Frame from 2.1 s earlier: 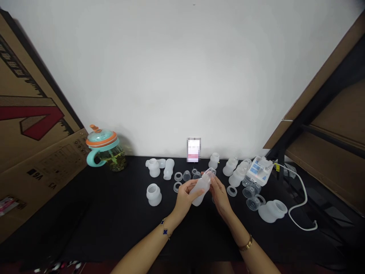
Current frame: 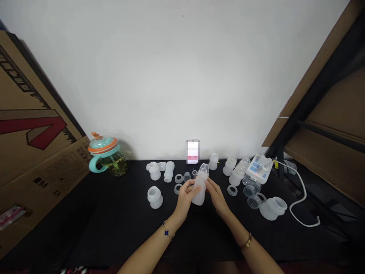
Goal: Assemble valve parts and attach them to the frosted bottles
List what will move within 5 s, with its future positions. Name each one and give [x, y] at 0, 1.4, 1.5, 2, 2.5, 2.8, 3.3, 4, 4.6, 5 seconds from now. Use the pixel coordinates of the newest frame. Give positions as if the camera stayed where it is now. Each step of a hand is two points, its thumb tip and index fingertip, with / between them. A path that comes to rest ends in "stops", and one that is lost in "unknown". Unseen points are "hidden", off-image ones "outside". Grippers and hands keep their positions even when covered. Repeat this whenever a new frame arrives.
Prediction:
tall frosted bottle: [200, 189] [200, 188] [199, 188] [200, 188] [207, 188] [225, 177] [228, 174] [223, 177] [224, 176] [226, 175]
clear dome bottle cap: [204, 170] [202, 169] [202, 169] [203, 169] [210, 168] [236, 167] [235, 169] [226, 168] stops
left hand: [201, 186]/[200, 184] [199, 185]/[199, 181] [199, 185]/[199, 181] [201, 186]/[199, 181] [204, 188]/[204, 183] [204, 187]/[206, 185] [205, 189]/[206, 187] stops
right hand: [206, 180]/[199, 175] [203, 185]/[200, 175] [203, 186]/[200, 175] [204, 184]/[200, 175] [207, 183]/[207, 173] [225, 177]/[234, 166] [225, 172]/[239, 161] [222, 175]/[227, 161] [223, 174]/[227, 162] [225, 174]/[228, 164]

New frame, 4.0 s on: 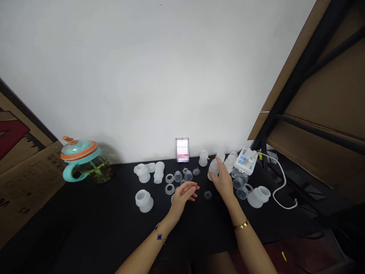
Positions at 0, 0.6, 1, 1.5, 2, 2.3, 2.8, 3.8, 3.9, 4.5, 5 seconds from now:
frosted collar ring: [173, 199] [173, 199] [173, 199] [173, 199] [173, 199] [173, 199] [173, 199] [173, 199] [173, 199] [174, 200] [179, 195]
left hand: [195, 187]/[197, 185] [195, 186]/[198, 186] [195, 186]/[198, 186] [195, 187]/[198, 186] [196, 186]/[198, 187] [196, 186]/[197, 187] [199, 194]/[199, 198] [204, 211]/[200, 210] [204, 211]/[201, 209] [215, 227]/[203, 221] [213, 220]/[202, 219]
right hand: [212, 170]/[216, 157] [213, 170]/[216, 157] [215, 169]/[217, 160] [203, 176]/[203, 169] [205, 176]/[206, 170] [205, 175]/[206, 169] [197, 180]/[196, 182] [190, 189]/[188, 189] [189, 189]/[186, 188] [187, 200]/[177, 199] [187, 197]/[183, 198]

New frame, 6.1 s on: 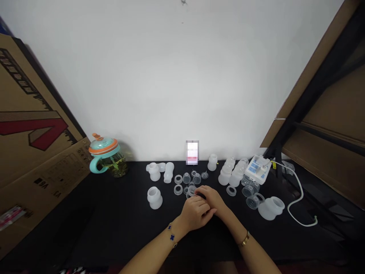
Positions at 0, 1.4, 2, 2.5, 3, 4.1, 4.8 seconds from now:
frosted collar ring: [192, 190] [197, 184] [195, 184] [196, 183] [196, 184] [203, 183] [203, 183]
clear silicone nipple valve: [186, 190] hidden hidden hidden hidden [185, 187] [189, 181]
left hand: [213, 209]/[209, 214] [201, 189]/[196, 177] [200, 188]/[196, 177] [201, 187]/[196, 177] [199, 187]/[195, 177] [187, 187]/[187, 187] [190, 179]/[189, 180]
right hand: [198, 196]/[194, 196] [202, 183]/[200, 186] [201, 183]/[198, 184] [203, 182]/[199, 181] [201, 182]/[195, 183] [208, 179]/[203, 178] [208, 178]/[203, 178]

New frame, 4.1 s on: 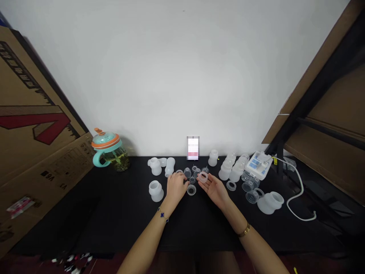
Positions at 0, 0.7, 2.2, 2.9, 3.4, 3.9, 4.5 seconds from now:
clear silicone nipple valve: [186, 181] [190, 175] [192, 174] [193, 175] [193, 175] [194, 174] [194, 170]
left hand: [188, 181]/[188, 181] [191, 174]/[190, 175] [192, 176]/[189, 169] [182, 171]/[190, 170] [184, 172]/[190, 170] [192, 178]/[192, 170] [190, 173]/[193, 172]
right hand: [209, 174]/[204, 173] [208, 173]/[204, 173] [208, 175]/[204, 173] [209, 176]/[206, 173] [208, 176]/[206, 174] [205, 181]/[204, 171] [203, 180]/[204, 171]

